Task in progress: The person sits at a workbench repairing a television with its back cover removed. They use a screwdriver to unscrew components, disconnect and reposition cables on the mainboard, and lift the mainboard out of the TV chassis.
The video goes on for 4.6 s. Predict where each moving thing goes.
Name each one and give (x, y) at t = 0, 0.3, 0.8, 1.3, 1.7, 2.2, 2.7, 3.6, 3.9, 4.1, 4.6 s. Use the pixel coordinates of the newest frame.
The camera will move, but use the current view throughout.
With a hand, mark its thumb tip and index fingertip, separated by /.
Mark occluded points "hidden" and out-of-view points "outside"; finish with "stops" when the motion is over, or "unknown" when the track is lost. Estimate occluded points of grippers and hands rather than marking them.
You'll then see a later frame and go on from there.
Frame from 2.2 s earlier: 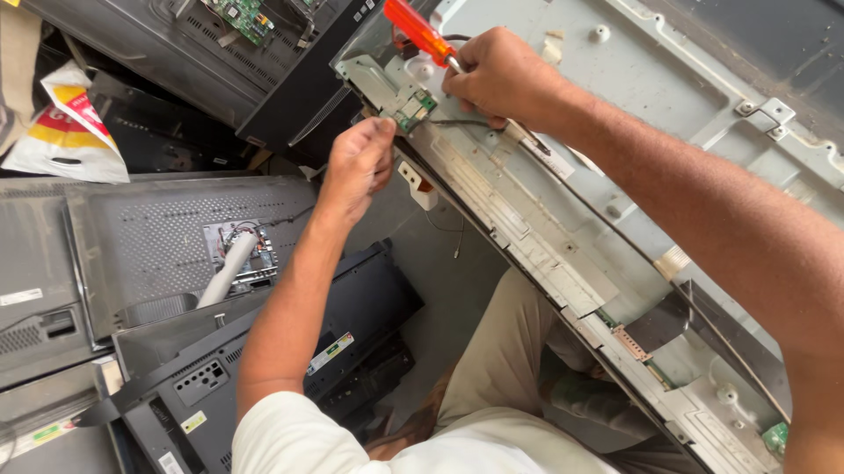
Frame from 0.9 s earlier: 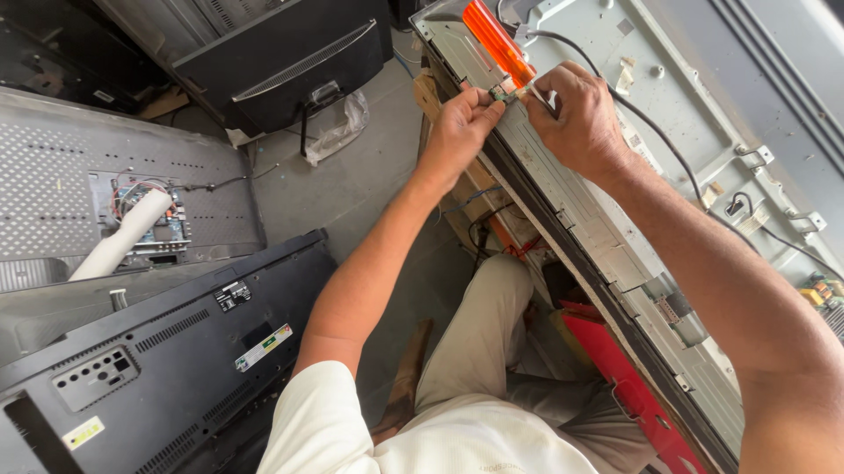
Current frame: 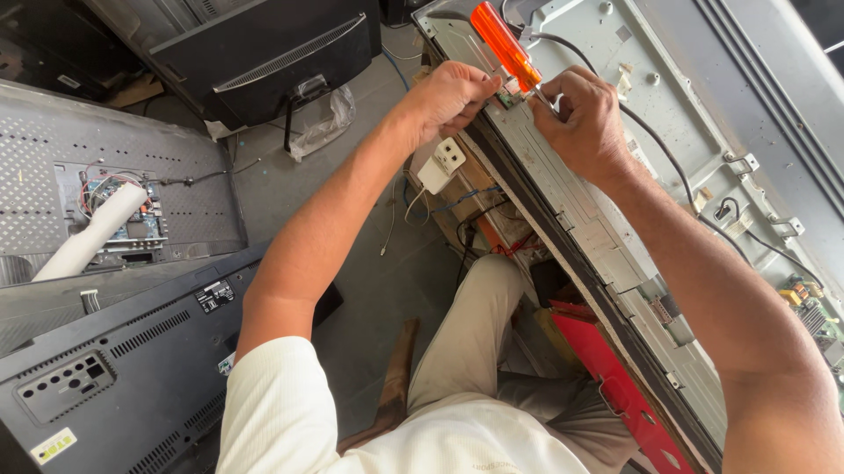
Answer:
orange-handled screwdriver: (522, 70) (549, 74) (548, 102) (552, 91) (561, 60) (543, 53) (524, 51) (514, 26) (522, 28) (535, 26) (648, 15)
small green circuit board: (512, 91) (537, 99) (538, 124) (544, 117) (526, 103) (512, 95) (496, 84) (479, 53) (489, 56) (502, 56) (565, 62)
left hand: (498, 77)/(494, 106) (519, 102)/(520, 112) (533, 119)/(524, 133) (540, 109)/(528, 127) (512, 104)/(494, 119) (497, 95)/(509, 80) (484, 99)/(485, 79) (470, 43)/(458, 79) (483, 55)/(467, 84) (492, 59)/(485, 85) (553, 69)/(545, 88)
right hand: (534, 103)/(548, 104) (561, 108)/(572, 111) (556, 133)/(564, 128) (565, 122)/(575, 125) (563, 98)/(562, 98) (543, 88)/(542, 92) (522, 80)/(523, 85) (510, 56)/(506, 59) (520, 58)/(516, 61) (532, 56)/(527, 59) (645, 34)/(621, 43)

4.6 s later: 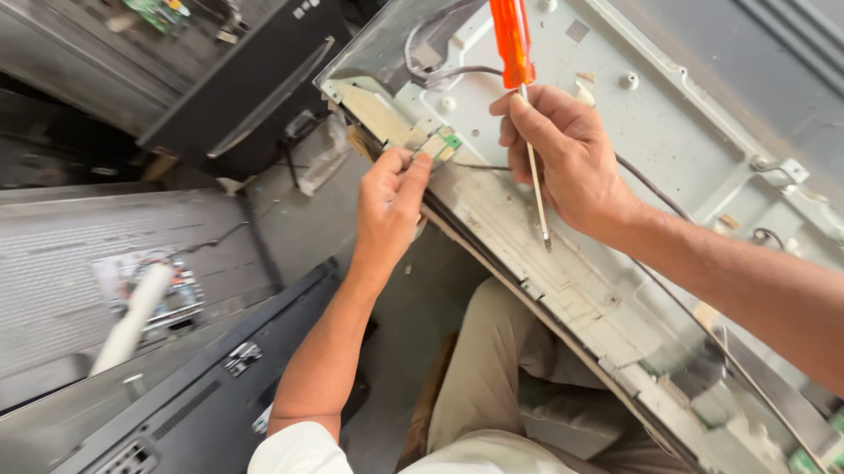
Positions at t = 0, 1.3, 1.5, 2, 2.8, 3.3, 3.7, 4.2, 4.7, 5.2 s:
orange-handled screwdriver: (520, 76) (447, 124) (444, 122) (438, 120) (444, 125) (447, 122) (446, 127) (450, 125) (449, 127) (432, 137)
small green circuit board: (440, 145) (433, 184) (430, 186) (428, 188) (424, 197) (428, 196) stops
left hand: (423, 159)/(424, 180) (415, 191)/(417, 214) (413, 193)/(417, 216) (413, 197)/(415, 223) (433, 220)/(409, 194) (435, 216)/(415, 189) (414, 178)/(418, 171) (421, 174)/(418, 163) stops
right hand: (519, 105)/(496, 115) (454, 172)/(476, 168) (453, 172)/(474, 171) (451, 183)/(485, 175) (449, 181)/(482, 171) (454, 178)/(489, 173) (451, 178)/(480, 173) (453, 177)/(480, 171) (455, 179)/(479, 171) (439, 184)/(445, 172)

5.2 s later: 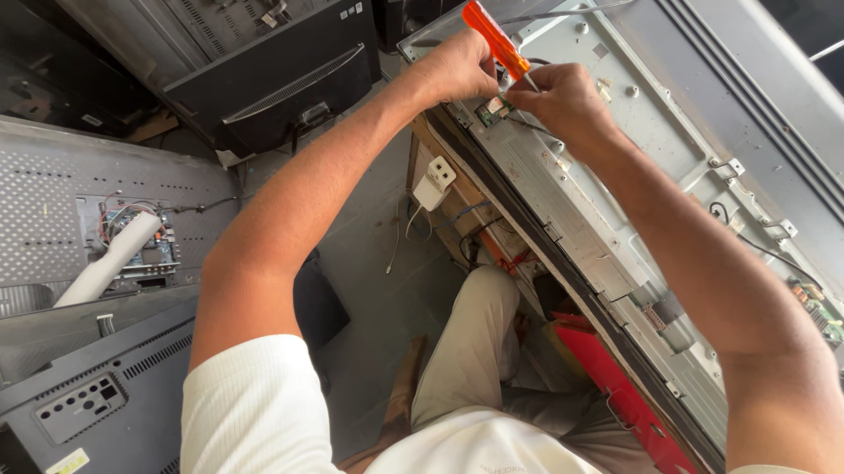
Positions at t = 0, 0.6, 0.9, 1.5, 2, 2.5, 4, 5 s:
orange-handled screwdriver: (512, 61) (511, 67) (514, 67) (601, 32) (629, 31) (630, 33) (571, 133) (667, 146)
small green circuit board: (494, 109) (493, 111) (494, 110) (565, 67) (603, 62) (615, 64) (549, 100) (498, 235)
thin black cable: (527, 124) (557, 146) (573, 158) (605, 182) (610, 190) (611, 190) (656, 249) (669, 284)
left hand: (490, 93)/(487, 88) (491, 97)/(485, 90) (491, 95)/(487, 93) (486, 77)/(485, 86) (499, 129)/(480, 109) (498, 128)/(479, 114) (542, 105)/(536, 110) (491, 251)/(500, 248)
right hand: (509, 98)/(510, 94) (497, 101)/(515, 104) (507, 99)/(520, 99) (578, 58)/(586, 61) (603, 54)/(606, 58) (613, 52)/(614, 56) (592, 159)/(571, 141) (662, 176)/(657, 186)

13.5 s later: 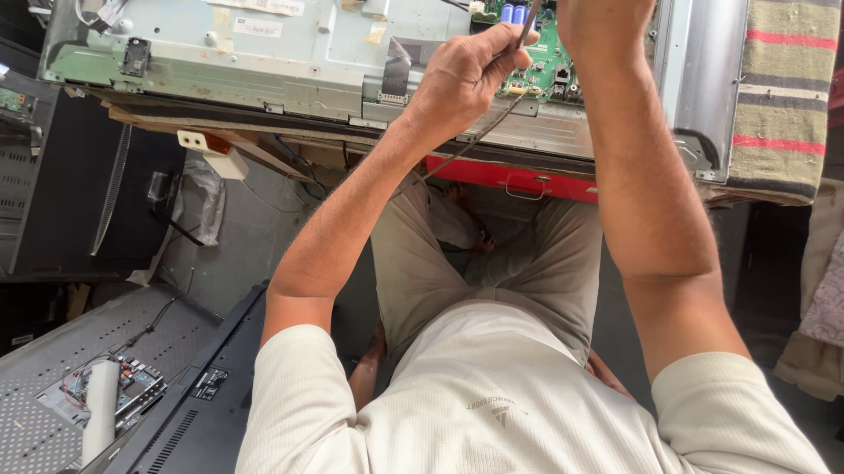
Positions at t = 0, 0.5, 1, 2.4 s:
orange-handled screwdriver: (530, 18) (530, 22) (521, 30) outside
left hand: (522, 56)/(533, 34) (536, 54)/(517, 54) (529, 60)/(507, 58) (503, 86)/(498, 76)

